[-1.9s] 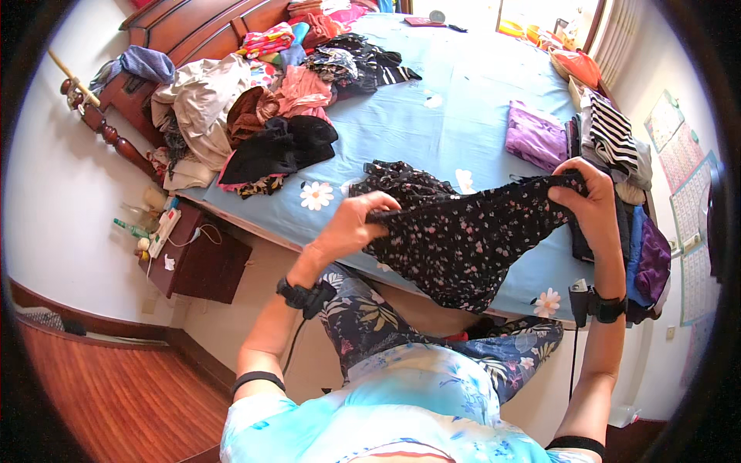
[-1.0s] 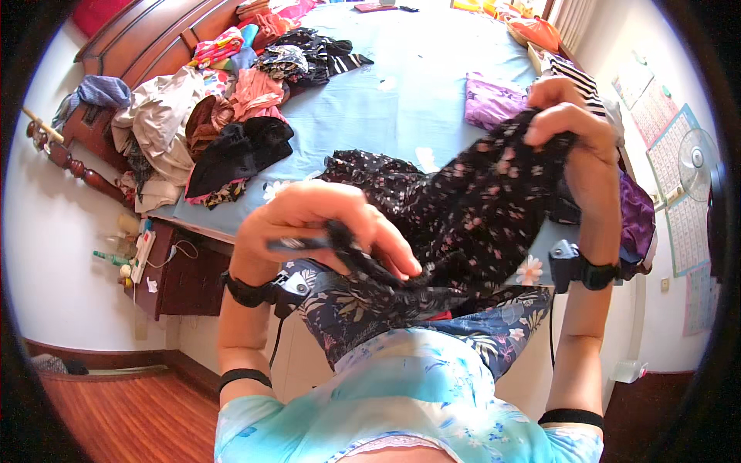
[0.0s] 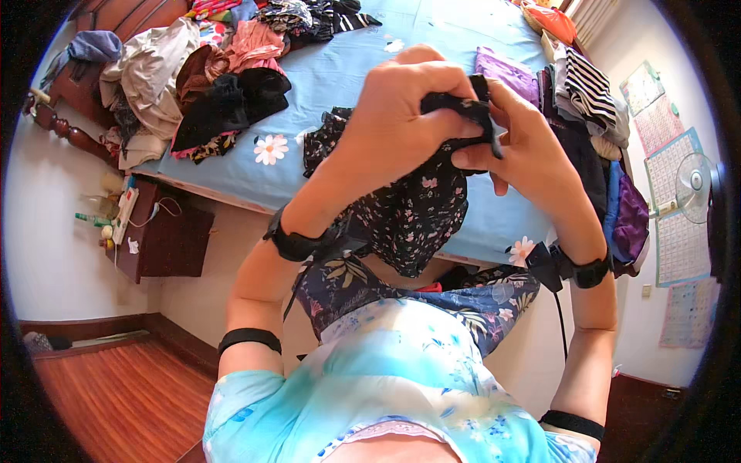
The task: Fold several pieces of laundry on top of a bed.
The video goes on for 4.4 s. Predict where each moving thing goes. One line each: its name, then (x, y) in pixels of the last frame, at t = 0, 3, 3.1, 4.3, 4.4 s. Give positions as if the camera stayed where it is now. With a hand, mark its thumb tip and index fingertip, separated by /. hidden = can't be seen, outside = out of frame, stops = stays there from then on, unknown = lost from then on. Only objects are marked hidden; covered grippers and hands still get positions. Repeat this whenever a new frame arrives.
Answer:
black floral skirt: (405, 203) (367, 159) (363, 161) (351, 165) (351, 164)
left hand: (458, 119)/(457, 104) (301, 203)/(306, 199) (287, 203)/(288, 199) (257, 200)/(251, 202) (257, 199)/(250, 201)
right hand: (461, 151)/(460, 111) (523, 210)/(520, 204) (516, 209)/(518, 212) (530, 218)/(538, 219) (528, 218)/(536, 220)

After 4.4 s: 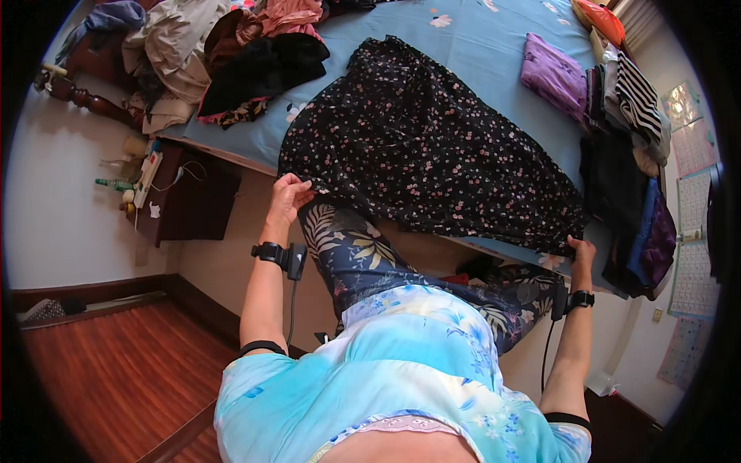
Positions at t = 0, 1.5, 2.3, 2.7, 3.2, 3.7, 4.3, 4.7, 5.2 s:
black floral skirt: (415, 156) (466, 136) (450, 157) (464, 149) (467, 153) (504, 178) (497, 171) (463, 140) (436, 145)
left hand: (308, 183)/(300, 184) (372, 122)/(363, 116) (336, 160)/(330, 152) (382, 96)/(376, 77) (363, 99)/(334, 88) (460, 129)/(466, 115) (428, 143)/(419, 132) (361, 123)/(350, 118) (398, 167)/(404, 145)
right hand: (569, 237)/(574, 238) (574, 241)/(574, 241) (576, 241)/(576, 240) (587, 252)/(590, 251) (585, 255)/(588, 256) (588, 248)/(589, 253) (592, 218)/(592, 217) (581, 166)/(581, 154) (535, 136)/(536, 124)

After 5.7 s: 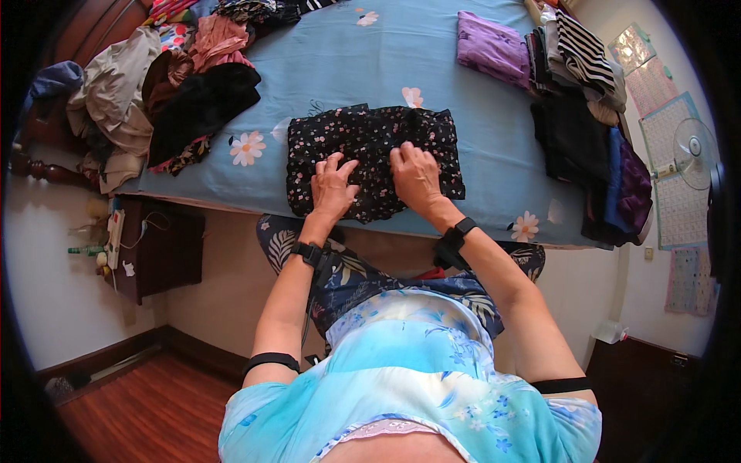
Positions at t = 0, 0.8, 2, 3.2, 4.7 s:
black floral skirt: (374, 160) (369, 162) (343, 168) (382, 164) (516, 17)
left hand: (355, 187)/(355, 162) (308, 175)/(305, 178) (317, 178)/(319, 172) (365, 191)/(362, 185) (338, 198)/(329, 193)
right hand: (398, 168)/(398, 157) (441, 163)/(446, 155) (393, 170)/(404, 167) (448, 171)/(412, 175) (515, 34)/(510, 30)

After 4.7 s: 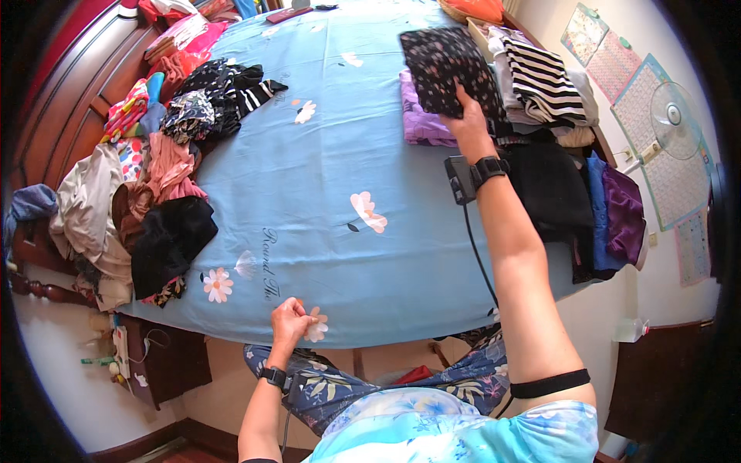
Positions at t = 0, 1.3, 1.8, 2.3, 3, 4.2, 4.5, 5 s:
black floral skirt: (449, 72) (445, 115) stops
black short-sleeved top: (171, 240) (171, 240) (205, 286) (233, 302) (273, 297) (391, 330) (405, 308) (348, 260)
left hand: (312, 318)/(301, 316) (203, 278)/(192, 275) (338, 354)/(344, 336) (369, 383)/(364, 369) (288, 351)/(279, 354) (255, 327)/(243, 321) (335, 320)/(316, 279) (177, 275)/(166, 273)
right hand: (453, 93)/(447, 89) (337, 307)/(308, 267) (331, 275)/(310, 263) (332, 324)/(342, 333) (359, 276)/(361, 281) (506, 240)/(512, 240) (502, 286)/(504, 275) (580, 173)/(578, 158)

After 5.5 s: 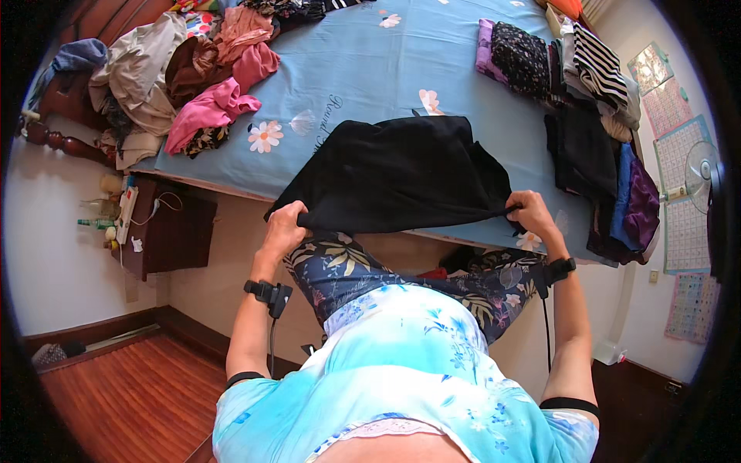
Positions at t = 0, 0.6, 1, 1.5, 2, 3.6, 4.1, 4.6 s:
black short-sleeved top: (399, 174) (408, 177) (405, 159) (395, 123) (399, 129) outside (411, 143) (409, 146)
left hand: (308, 231)/(301, 214) (301, 239)/(296, 224) (301, 203)/(309, 191) (356, 202)/(368, 198) (352, 179)/(348, 168) unknown
right hand: (509, 219)/(509, 208) (519, 229)/(516, 221) (544, 120)/(538, 106) (361, 237)/(368, 188) (413, 226)/(404, 208) unknown

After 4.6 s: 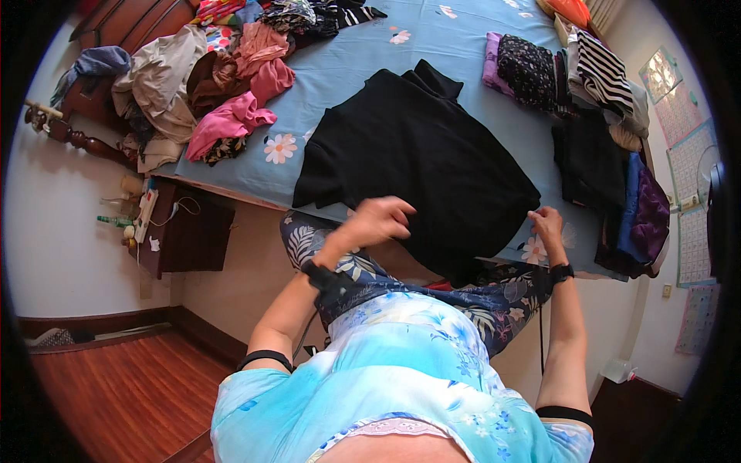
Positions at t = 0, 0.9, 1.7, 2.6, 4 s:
black short-sleeved top: (417, 162) (413, 168) (397, 204) (415, 171) (439, 202)
left hand: (400, 231)/(407, 212) (306, 182)/(305, 178) (265, 180)/(263, 171) (323, 154)/(314, 149) (362, 147)/(347, 128)
right hand: (528, 211)/(535, 216) (467, 256)/(466, 256) (477, 286)/(485, 276) (498, 242)/(506, 250) (522, 182)/(534, 176)

